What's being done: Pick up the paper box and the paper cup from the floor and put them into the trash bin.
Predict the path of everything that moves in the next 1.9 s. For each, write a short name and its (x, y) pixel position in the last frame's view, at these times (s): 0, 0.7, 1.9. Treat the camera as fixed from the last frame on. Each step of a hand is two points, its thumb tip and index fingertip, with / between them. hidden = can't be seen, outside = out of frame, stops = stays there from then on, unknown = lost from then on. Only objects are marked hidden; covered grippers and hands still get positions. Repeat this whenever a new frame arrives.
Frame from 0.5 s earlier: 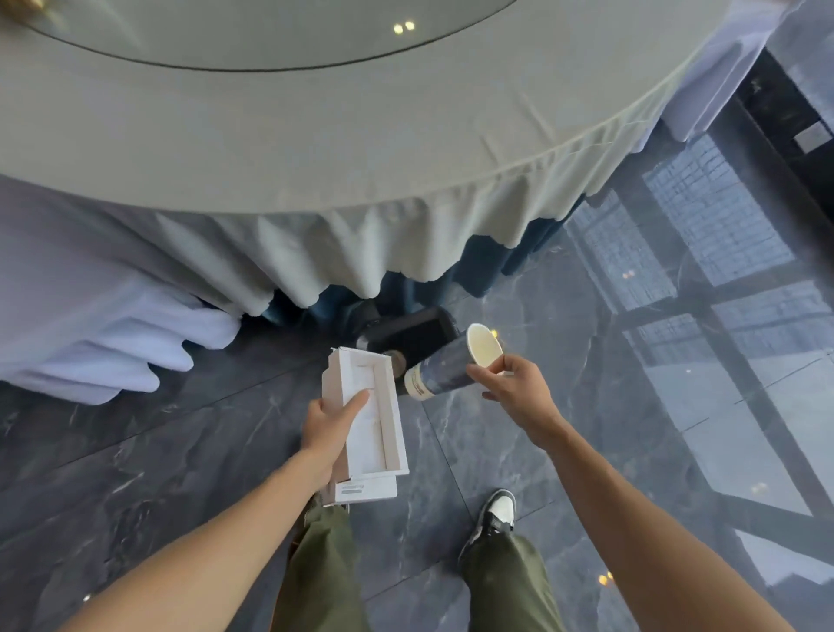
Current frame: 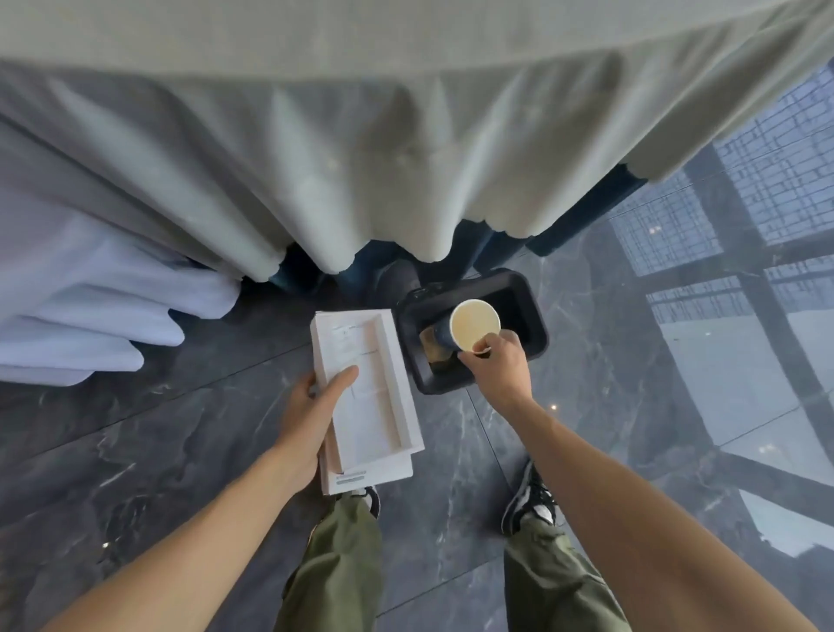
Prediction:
dark blue paper cup: (468, 327) (445, 349) (457, 324)
white paper box tray: (369, 387) (398, 359) (506, 344)
white printed paper box: (362, 424) (393, 394) (462, 375)
left hand: (357, 367)/(347, 369) (390, 347)/(378, 350) (445, 351)/(447, 358)
right hand: (460, 353)/(476, 358) (458, 355)/(454, 366) (545, 340)/(541, 348)

